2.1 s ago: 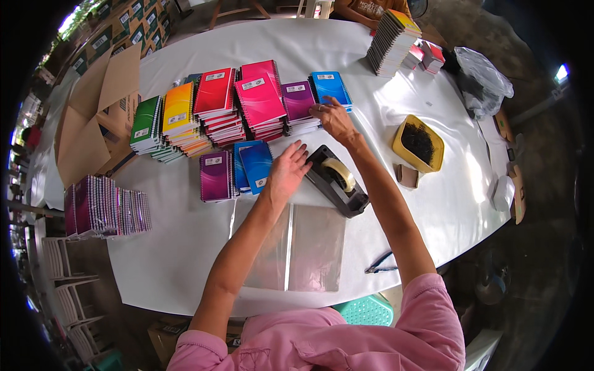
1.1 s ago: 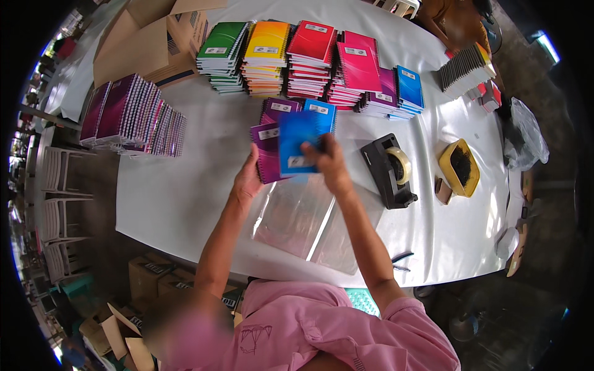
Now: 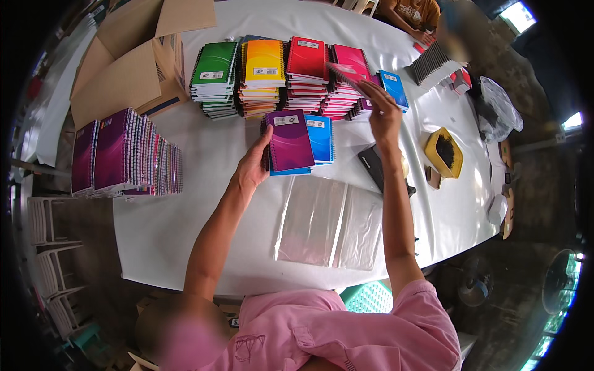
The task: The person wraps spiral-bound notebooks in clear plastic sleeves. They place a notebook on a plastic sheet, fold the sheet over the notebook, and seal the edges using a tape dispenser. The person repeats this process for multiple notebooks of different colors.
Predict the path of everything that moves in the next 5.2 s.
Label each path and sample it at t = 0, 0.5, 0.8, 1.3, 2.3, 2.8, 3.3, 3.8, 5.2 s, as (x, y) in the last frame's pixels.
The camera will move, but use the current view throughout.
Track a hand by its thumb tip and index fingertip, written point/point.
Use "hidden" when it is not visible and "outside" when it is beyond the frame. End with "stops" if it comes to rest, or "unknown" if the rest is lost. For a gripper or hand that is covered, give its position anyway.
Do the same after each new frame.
stack of spiral notebooks: (289, 144) (282, 135) (272, 134) (248, 136) (228, 151) (231, 154) (247, 151) (257, 146) (306, 162)
purple spiral notebook: (290, 140) (283, 164) (277, 161) hidden hidden hidden hidden hidden hidden
pink spiral notebook: (349, 78) (281, 126) (272, 127) (248, 103) hidden hidden hidden hidden hidden
red spiral notebook: (307, 58) (311, 56) (293, 81) (249, 139) (223, 185) (231, 181) (243, 189) (258, 186) (297, 204)
yellow spiral notebook: (264, 62) (264, 62) (264, 62) (269, 65) (246, 156) (240, 161) (254, 180) (260, 178) hidden
green spiral notebook: (214, 64) (214, 64) (214, 64) (214, 64) (224, 140) (216, 153) (221, 126) (226, 125) (276, 131)
green spiral notebook: hidden hidden hidden hidden (212, 64) (213, 117) (256, 145) (283, 142) hidden
yellow spiral notebook: hidden hidden hidden hidden (217, 54) (217, 54) (257, 60) (252, 137) (305, 125)
red spiral notebook: hidden hidden (312, 59) (312, 59) (312, 59) (312, 59) (312, 59) (296, 98) (310, 166)
blue spiral notebook: (319, 138) (319, 138) (319, 138) (319, 138) (319, 138) (319, 138) (319, 138) (319, 138) (349, 136)
left hand: (268, 124)/(284, 125) (270, 135)/(277, 124) (239, 124)/(267, 121) (220, 125)/(240, 120) (203, 151)/(219, 140) (201, 146)/(219, 138) (226, 159)/(238, 145) (230, 153)/(246, 146) (288, 172)/(295, 154)
right hand: (369, 103)/(358, 84) (326, 81)/(311, 67) (317, 115)/(310, 102) (290, 84)/(272, 67) (223, 90)/(211, 81) (240, 93)/(225, 96) (279, 80)/(266, 67) (281, 121)/(278, 99) (367, 152)/(374, 152)

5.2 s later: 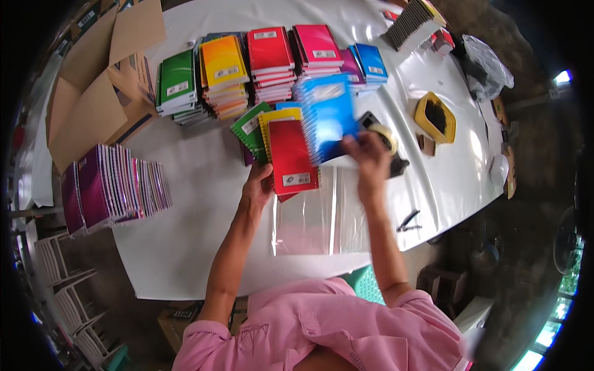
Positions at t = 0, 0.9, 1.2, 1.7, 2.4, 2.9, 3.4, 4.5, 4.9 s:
stack of spiral notebooks: (288, 153) (335, 214) (332, 207) (332, 206) (338, 213) (340, 209) (330, 211) (331, 217) (325, 214)
red spiral notebook: (292, 156) hidden hidden hidden hidden hidden hidden (314, 214) (315, 220)
blue spiral notebook: (329, 118) hidden hidden hidden (329, 235) (336, 228) (335, 214) stops
left hand: (270, 167)/(277, 146) (330, 234)/(315, 178) (329, 227)/(316, 177) (320, 219)/(315, 185) (335, 203)/(324, 159) (335, 211)/(330, 171) (321, 210)/(306, 186) (321, 212)/(301, 187) (308, 213)/(297, 194)
right hand: (349, 133)/(357, 131) (329, 233)/(346, 194) (328, 227)/(346, 191) (329, 227)/(344, 192) (331, 228)/(345, 195) (334, 225)/(346, 193) (335, 207)/(347, 200) (347, 211)/(348, 213) (342, 206)/(344, 204)

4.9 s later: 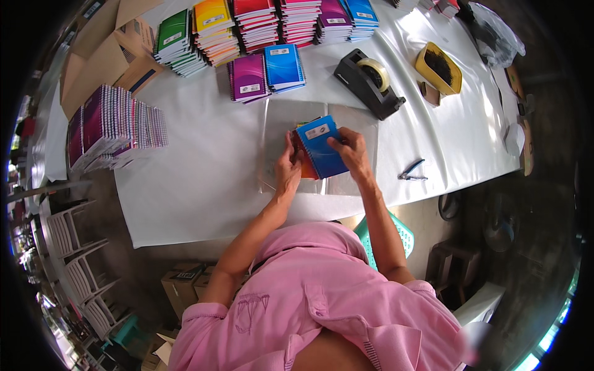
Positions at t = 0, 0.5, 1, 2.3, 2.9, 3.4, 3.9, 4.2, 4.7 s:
stack of spiral notebooks: (314, 150) (320, 152) (318, 170) (320, 159) (332, 153) (330, 146) (323, 142) stops
yellow spiral notebook: hidden (318, 152) (317, 171) hidden hidden hidden hidden hidden hidden
red spiral notebook: (303, 156) outside hidden hidden hidden hidden hidden hidden hidden
blue spiral notebook: (324, 147) outside (320, 131) hidden hidden (329, 159) (323, 142) stops
left hand: (298, 151)/(287, 132) (307, 154)/(295, 136) (283, 140)/(296, 139) (314, 177)/(303, 130) (316, 166)/(314, 130) (314, 155)/(312, 135) (313, 141)/(312, 141) stops
right hand: (329, 138)/(332, 138) outside (324, 120)/(330, 111) (318, 183)/(335, 147) (323, 174)/(343, 141) (328, 163)/(341, 136) (326, 144)/(338, 153) (335, 143)/(343, 151) (368, 163)/(378, 165)

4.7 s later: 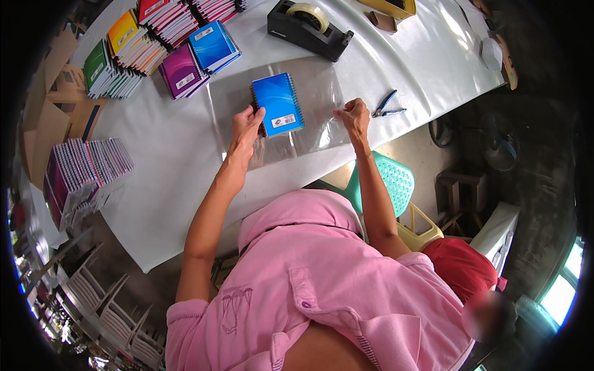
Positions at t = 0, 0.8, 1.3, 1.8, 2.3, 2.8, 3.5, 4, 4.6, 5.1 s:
left hand: (264, 108)/(266, 108) (264, 109)/(258, 105) (265, 109)/(257, 103) (272, 105)/(267, 93) (280, 100)/(276, 94) (279, 105)/(278, 95) (281, 106)/(272, 92) (274, 107)/(246, 87) (270, 108)/(247, 90) (268, 107)/(247, 90)
right hand: (336, 110)/(348, 109) (341, 108)/(346, 107) (344, 109)/(346, 107) (287, 117)/(297, 108) (279, 121)/(294, 109) (337, 106)/(346, 101) (280, 127)/(298, 107) (349, 110)/(348, 101) (310, 160)/(304, 154) (316, 116)/(299, 108)

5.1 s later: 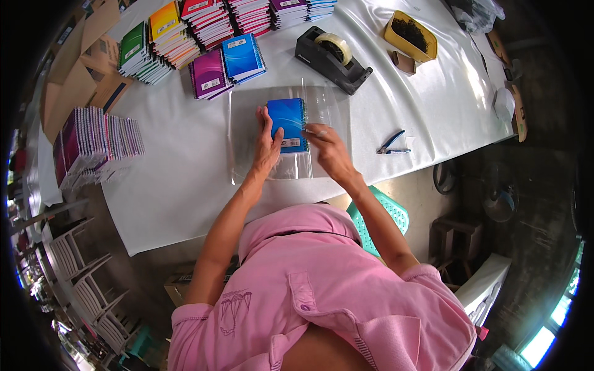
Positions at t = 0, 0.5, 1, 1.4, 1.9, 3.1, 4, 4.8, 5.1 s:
left hand: (281, 127)/(265, 106) (245, 148)/(237, 132) (245, 148)/(236, 127) (267, 159)/(266, 139) (269, 137)/(251, 115) (285, 117)/(301, 113) (287, 112)/(322, 88) (280, 116)/(316, 78) (282, 118)/(314, 77)
right hand: (323, 143)/(309, 133) (300, 139)/(289, 133) (300, 139)/(289, 134) (276, 136)/(285, 135) (283, 134)/(284, 135) (310, 150)/(290, 142) (363, 100)/(359, 98) (392, 93)/(393, 92) (293, 126)/(300, 122)

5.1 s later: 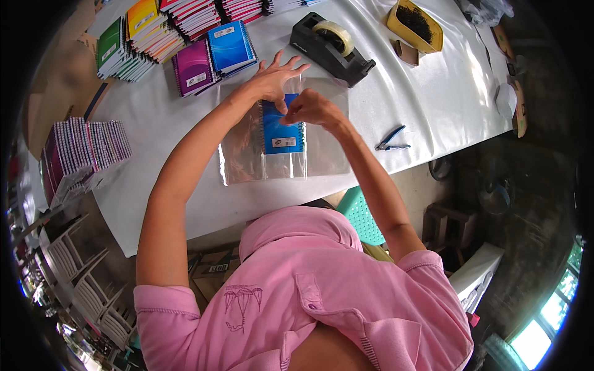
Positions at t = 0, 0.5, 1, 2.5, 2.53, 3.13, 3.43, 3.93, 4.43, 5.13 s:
stack of spiral notebooks: (282, 125) (285, 124) (285, 127) (286, 124) (287, 122) (288, 120) (290, 122) (293, 126) stops
clear plastic sheet: (283, 132) (286, 130) (286, 124) (287, 124) (288, 124) (288, 119) (290, 120) (293, 126) stops
blue spiral notebook: (282, 125) (285, 124) (285, 143) hidden hidden hidden hidden hidden hidden hidden
left hand: (275, 112)/(309, 67) (284, 103)/(304, 62) (274, 147)/(253, 107) (271, 144)/(276, 125) (272, 143)/(278, 125) (277, 124)/(283, 106) (279, 119)/(287, 103) (268, 144)/(293, 119) (265, 144)/(289, 120) (272, 146)/(294, 123)
right hand: (287, 122)/(294, 117) (287, 131)/(312, 121) (293, 146)/(313, 98) (292, 156)/(298, 125) (291, 155)/(297, 126) (297, 119)/(303, 110) (299, 119)/(296, 109) (366, 65)/(365, 57) (377, 71)/(368, 71) (292, 144)/(289, 157)

